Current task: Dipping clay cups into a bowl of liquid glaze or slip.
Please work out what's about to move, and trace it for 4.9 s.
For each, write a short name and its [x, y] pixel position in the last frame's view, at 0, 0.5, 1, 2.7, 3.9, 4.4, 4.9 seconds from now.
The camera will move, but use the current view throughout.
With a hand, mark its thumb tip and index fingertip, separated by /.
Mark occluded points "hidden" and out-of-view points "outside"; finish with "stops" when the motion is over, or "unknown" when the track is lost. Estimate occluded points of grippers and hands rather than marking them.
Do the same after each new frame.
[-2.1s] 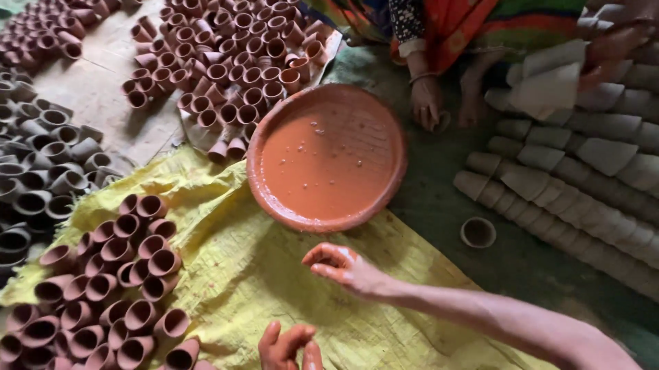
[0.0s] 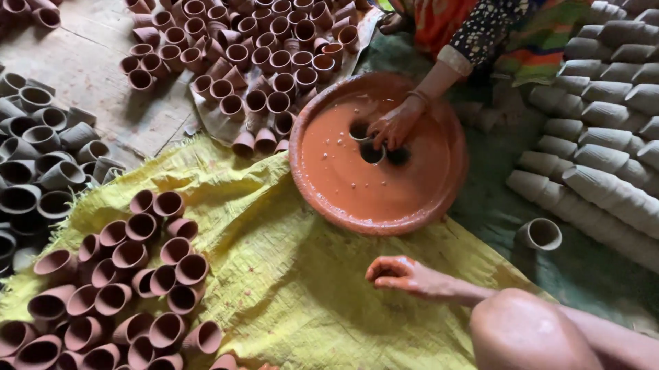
bunch of clay cups: [540, 234] [540, 234] [545, 231] [557, 238] hidden hidden hidden
right hand: [379, 283]/[372, 281] [491, 255]/[473, 249] [568, 205]/[562, 184] [590, 228]/[584, 204] unknown

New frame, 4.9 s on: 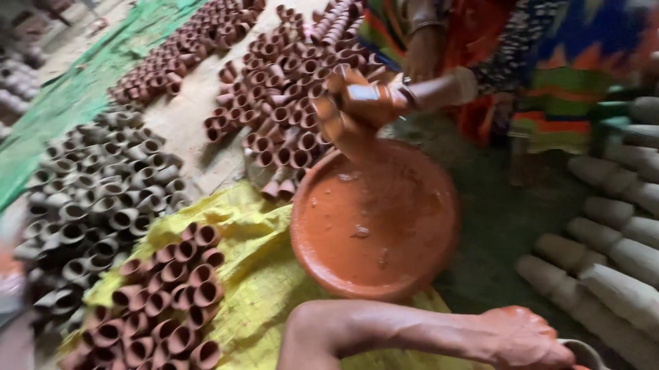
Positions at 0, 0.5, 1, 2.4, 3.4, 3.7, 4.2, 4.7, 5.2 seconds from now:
bunch of clay cups: hidden outside outside outside [605, 369] [616, 368] outside stops
single grey clay cup: hidden hidden hidden [547, 313] [495, 281] [484, 288] [481, 284] [475, 287] [488, 282]
left hand: [549, 369]/[551, 365] [525, 304]/[561, 288] [625, 289]/outside [530, 326]/[556, 297] [498, 300]/[492, 273] [476, 275]/[481, 269] [477, 275]/[480, 270] [473, 275]/[479, 267] [492, 271]/[505, 268]

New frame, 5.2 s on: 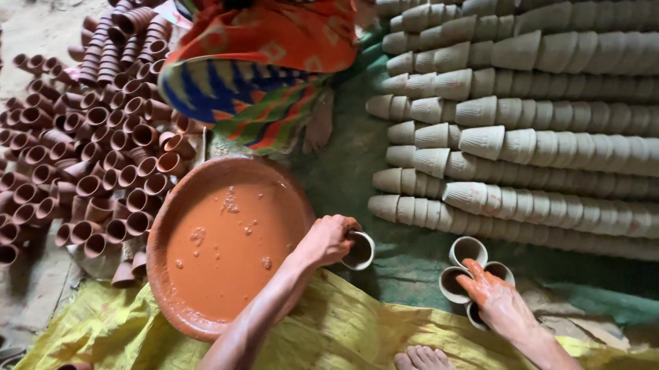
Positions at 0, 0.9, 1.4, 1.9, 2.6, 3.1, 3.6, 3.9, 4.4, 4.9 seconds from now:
bunch of clay cups: [475, 280] [471, 288] [475, 291] [481, 286] [496, 286] stops
bunch of clay cups: [465, 196] [465, 196] [460, 204] [408, 249] [407, 251] [403, 246] [403, 263] [401, 254] [409, 256] [410, 265]
left hand: [352, 241]/[360, 233] [466, 221]/[492, 202] [489, 211]/[505, 194] [425, 250]/[407, 215] [406, 228]/[396, 224] [395, 233]/[390, 238] [422, 255]/[417, 257] [411, 251]/[410, 250] [407, 263]/[416, 260] [409, 268]/[417, 268]
right hand: [486, 299]/[463, 277] [461, 300]/[458, 287] [467, 306]/[460, 291] [488, 311]/[476, 295] [497, 302]/[488, 289] [499, 299]/[487, 283] stops

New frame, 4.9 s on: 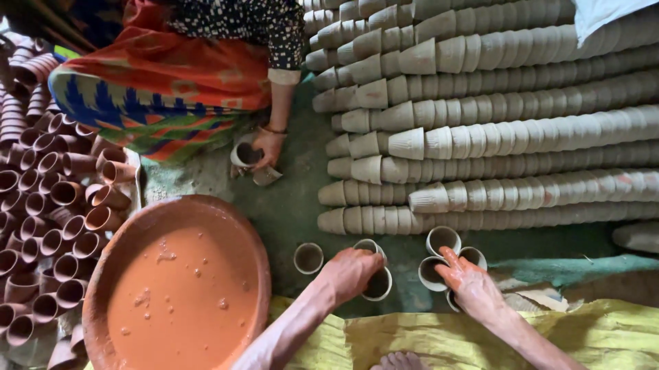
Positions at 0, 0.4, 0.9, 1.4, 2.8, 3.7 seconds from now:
bunch of clay cups: [371, 270] [369, 270] [367, 278] [384, 294] [328, 292] [366, 276]
single grey clay cup: [309, 258] [309, 258] [309, 258] [309, 258] [309, 258] [335, 277]
left hand: [369, 273]/[376, 272] [366, 278]/[381, 269] [364, 278]/[375, 272] [376, 295]/[389, 287] [339, 308]/[347, 293] [367, 289]/[370, 284]
right hand: [456, 284]/[441, 271] [456, 282]/[440, 268] [451, 297]/[435, 270] [405, 310]/[388, 255] [466, 293]/[434, 265] [459, 274]/[439, 261]

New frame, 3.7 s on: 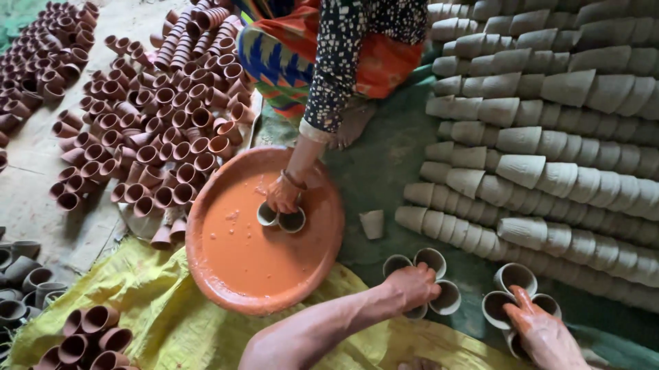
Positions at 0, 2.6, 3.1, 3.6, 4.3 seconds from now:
bunch of clay cups: [519, 307] [331, 363] [287, 349] [268, 232] [276, 222]
bunch of clay cups: [424, 282] [190, 358] [174, 281] [210, 240] [223, 230]
left hand: [421, 294]/[425, 291] outside/[194, 346] [168, 294]/[182, 278] [207, 245]/[216, 233] [221, 218]/[236, 220]
right hand: [523, 325]/[505, 303] outside outside/[278, 364] [278, 241]/[272, 240] [279, 228]/[276, 228]

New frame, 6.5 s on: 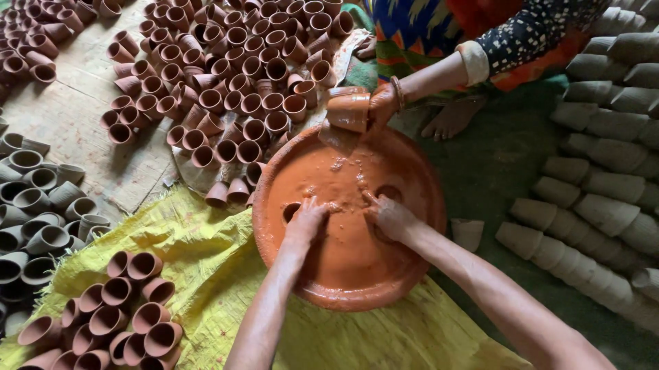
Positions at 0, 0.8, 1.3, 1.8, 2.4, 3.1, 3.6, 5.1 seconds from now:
bunch of clay cups: [384, 209] [380, 207] [381, 205] [382, 204] [365, 201] [366, 204] [367, 201] [356, 198]
bunch of clay cups: [306, 214] [307, 214] [302, 217] [313, 210] [318, 208] [317, 220] [307, 218] [304, 213]
left hand: [315, 217]/[327, 205] [319, 218]/[330, 207] [318, 220]/[329, 208] [312, 221]/[328, 207] [315, 217]/[325, 209] [308, 214]/[316, 209] [296, 205]/[306, 199] [291, 221]/[301, 202]
right hand: [375, 220]/[372, 219] [376, 217]/[378, 218] [381, 216]/[377, 212] [380, 218]/[383, 222] [376, 213]/[371, 214] [372, 208]/[364, 200] [377, 205]/[365, 192] [366, 203]/[358, 187]

